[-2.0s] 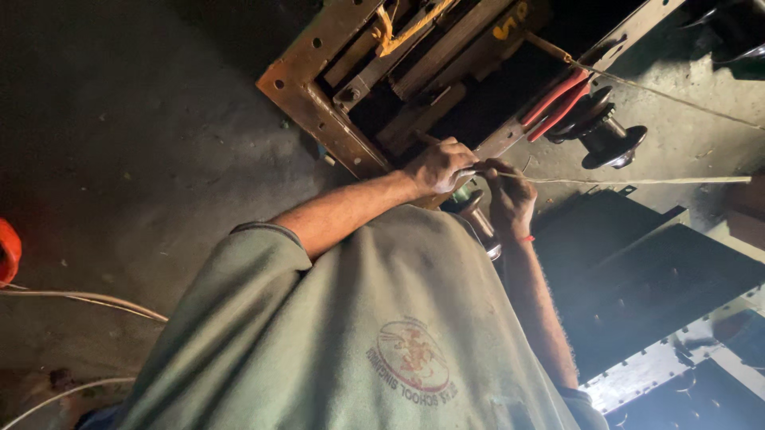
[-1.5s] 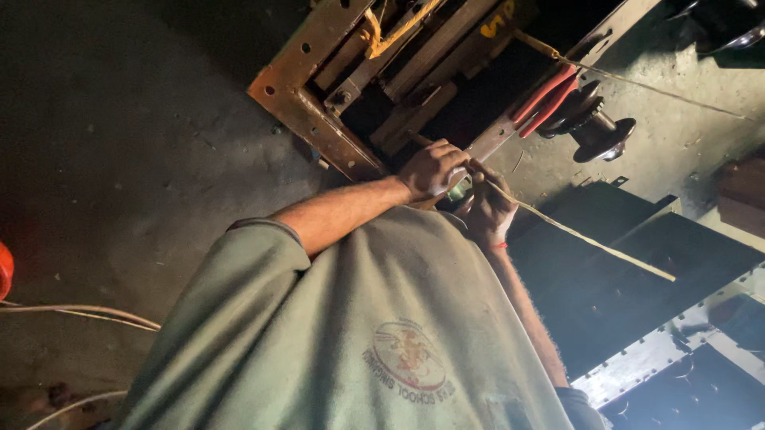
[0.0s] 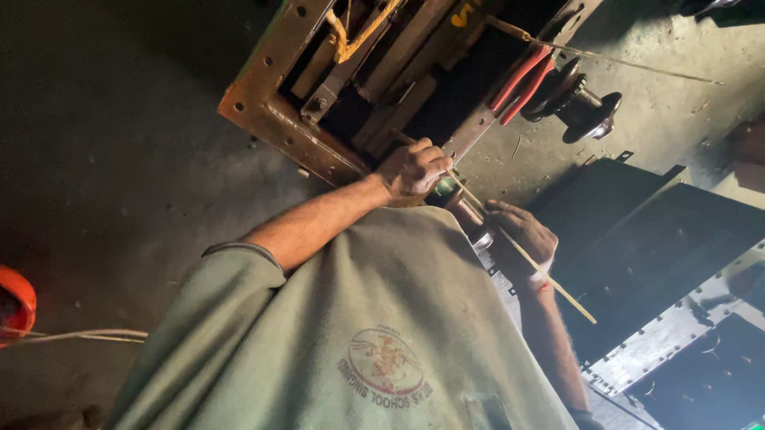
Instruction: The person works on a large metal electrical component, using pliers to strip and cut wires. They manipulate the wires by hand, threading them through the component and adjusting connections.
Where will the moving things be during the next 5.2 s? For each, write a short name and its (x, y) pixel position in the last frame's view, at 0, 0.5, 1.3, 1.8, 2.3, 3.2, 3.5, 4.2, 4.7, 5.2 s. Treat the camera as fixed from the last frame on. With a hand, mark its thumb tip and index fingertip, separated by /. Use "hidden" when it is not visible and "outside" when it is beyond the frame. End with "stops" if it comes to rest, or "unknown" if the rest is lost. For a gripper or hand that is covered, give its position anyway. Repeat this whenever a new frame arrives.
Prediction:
paper-wrapped lead wire: (493, 222) (504, 222) (497, 213) (495, 208) (499, 207) (495, 205) (486, 205) stops
left hand: (443, 175)/(447, 166) (445, 175)/(449, 163) (464, 185)/(477, 158) (468, 191)/(480, 180) (475, 194)/(488, 183) (467, 192)/(478, 185) (466, 185)/(474, 176) (474, 197)/(489, 189) (473, 196)/(484, 190) (464, 188)/(473, 180)
right hand: (490, 221)/(494, 219) (498, 225)/(501, 219) (492, 211)/(505, 212) (520, 226)/(513, 219) (517, 226)/(520, 217) (511, 215)/(519, 225) (504, 219)/(512, 224) (501, 213)/(507, 216) (506, 223)/(508, 223) (505, 216)/(509, 217)

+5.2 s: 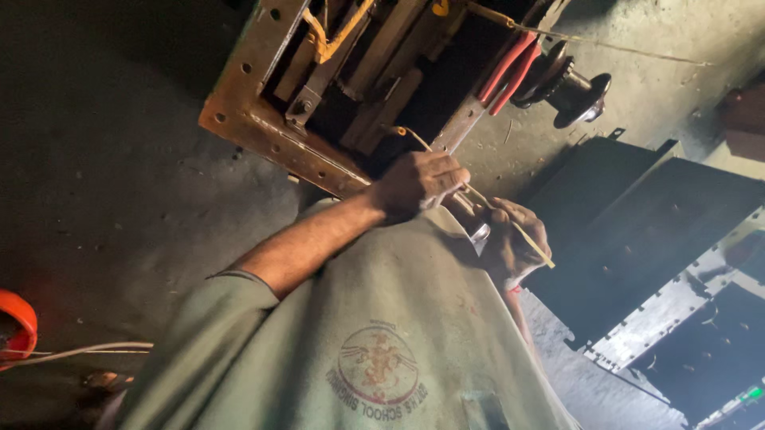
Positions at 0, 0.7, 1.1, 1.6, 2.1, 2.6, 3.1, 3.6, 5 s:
paper-wrapped lead wire: (478, 196) (479, 198) (471, 191) (479, 177) (470, 192) (471, 191) (468, 204) (475, 195) (462, 203)
left hand: (457, 185)/(466, 177) (462, 192)/(480, 188) (454, 185)/(464, 178) (414, 155)/(417, 121) (423, 158)/(427, 140) (420, 155)/(422, 151) (416, 157)/(420, 154) (409, 153)/(416, 151) (406, 148)/(422, 136)
right hand: (501, 211)/(504, 212) (514, 216)/(515, 209) (508, 209)/(503, 207) (512, 222)/(516, 205) (435, 164)/(433, 162) (417, 159)/(430, 157) (426, 166)/(435, 170) (422, 157)/(428, 158) (433, 179)/(436, 171)

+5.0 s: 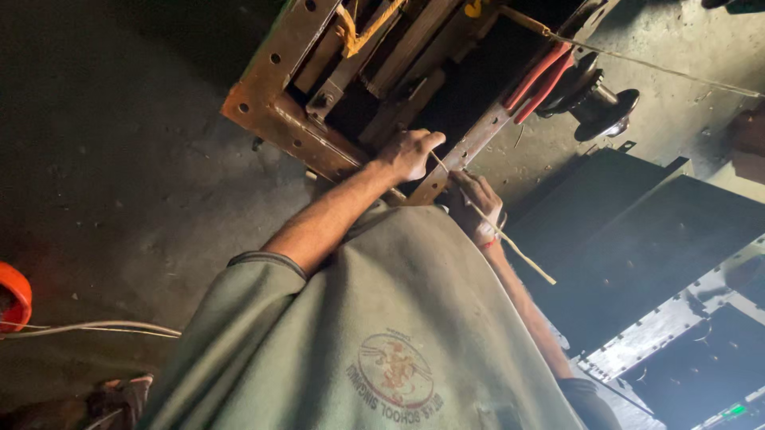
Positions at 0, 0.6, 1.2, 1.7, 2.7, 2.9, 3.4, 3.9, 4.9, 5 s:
paper-wrapped lead wire: (478, 211) (477, 203) (480, 202) (475, 204) (495, 181) (477, 195) (462, 204) (482, 193) (476, 203) (476, 197)
left hand: (424, 150)/(440, 139) (421, 146)/(435, 121) (426, 155)/(423, 149) (424, 155)/(420, 152) (426, 146)/(423, 149) (424, 146)/(430, 143) (426, 140)/(418, 150) (430, 141)/(422, 152) (444, 175)/(453, 167) (446, 176)/(453, 168)
right hand: (453, 186)/(456, 178) (453, 175)/(453, 164) (446, 178)/(462, 173) (451, 168)/(463, 188) (457, 158)/(456, 156) (447, 166)/(449, 160) (440, 164)/(454, 184) (447, 160)/(455, 175) (455, 182)/(462, 187) (472, 194)/(479, 190)

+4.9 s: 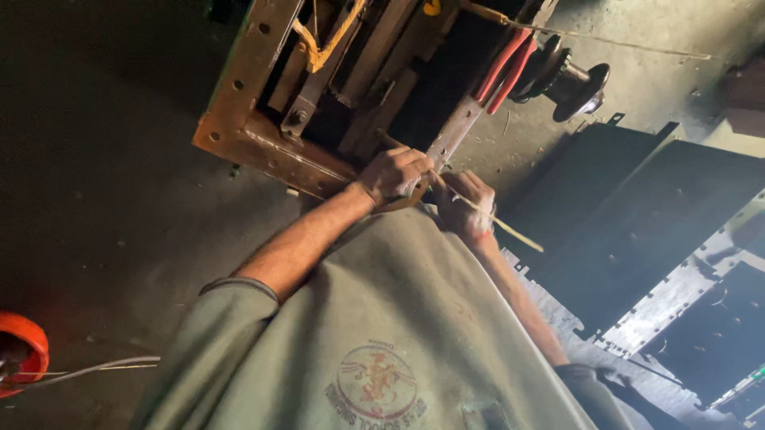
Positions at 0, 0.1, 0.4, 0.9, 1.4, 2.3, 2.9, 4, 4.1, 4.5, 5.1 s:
paper-wrapped lead wire: (458, 196) (456, 190) (463, 194) (458, 200) (461, 190) (455, 192) (435, 173) (525, 191) (521, 197) (498, 209) (502, 204)
red-handled pliers: (507, 66) (507, 66) (507, 66) (507, 66) (507, 66) (507, 66) (507, 66) (476, 247) (465, 261) (485, 274) (491, 280)
left hand: (424, 172)/(431, 163) (425, 172)/(431, 164) (429, 174)/(432, 163) (430, 174)/(434, 155) (419, 166)/(429, 150) (417, 163)/(426, 147) (428, 158)/(423, 148) (541, 208)/(558, 200) (540, 213)/(553, 207) (521, 251)/(531, 248) (526, 247)/(540, 243)
right hand: (433, 178)/(441, 182) (449, 188)/(456, 183) (453, 183)/(461, 190) (450, 194)/(458, 199) (451, 195)/(457, 196) (453, 192)/(461, 193) (483, 174)/(490, 163) (455, 286)/(456, 253) (444, 288)/(449, 258) (455, 286)/(465, 280) (463, 275)/(480, 278)

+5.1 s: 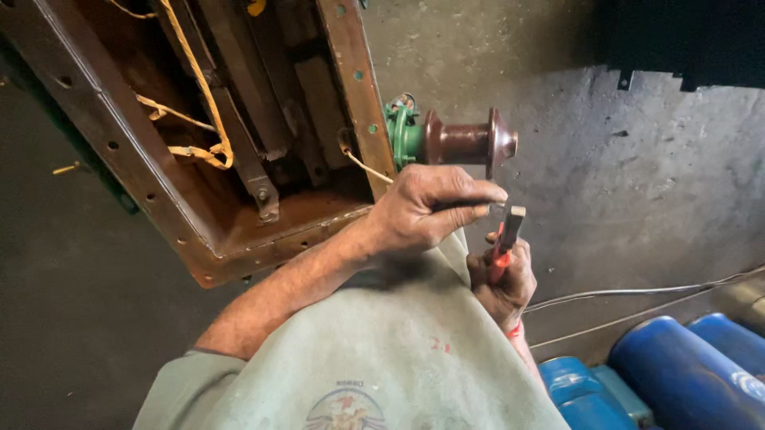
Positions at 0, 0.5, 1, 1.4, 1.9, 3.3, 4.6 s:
paper-wrapped lead wire: (416, 191) (414, 194) (409, 202) (406, 212) (406, 216) stops
red-handled pliers: (503, 245) (496, 246) (497, 252) (502, 278) (511, 300) (490, 296) (501, 307)
left hand: (482, 215)/(498, 198) (475, 225)/(491, 207) (474, 233)/(491, 211) (467, 252)/(488, 226) (463, 269)/(486, 245) (474, 262)/(484, 246) (464, 271)/(476, 252)
right hand: (473, 253)/(492, 248) (462, 248)/(485, 251) (464, 258)/(481, 250) (487, 316)/(487, 296) (515, 313)/(504, 309) (462, 321)/(469, 302) (490, 347)/(489, 318)

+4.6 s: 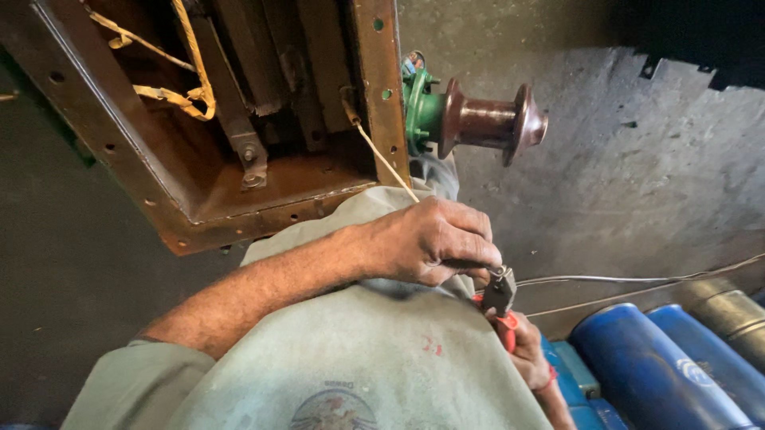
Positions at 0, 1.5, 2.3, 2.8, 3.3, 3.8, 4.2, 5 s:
paper-wrapped lead wire: (422, 207) (421, 206) (393, 164) (347, 144) stops
red-handled pliers: (500, 306) (509, 281) (590, 246) (741, 138) outside outside outside outside
left hand: (482, 283)/(500, 265) (476, 291)/(477, 273) (481, 235)/(479, 214) (545, 147)/(511, 160) outside outside outside outside
right hand: (483, 346)/(486, 316) (496, 304)/(501, 292) (565, 289)/(563, 264) (729, 189)/(716, 160) outside outside outside outside

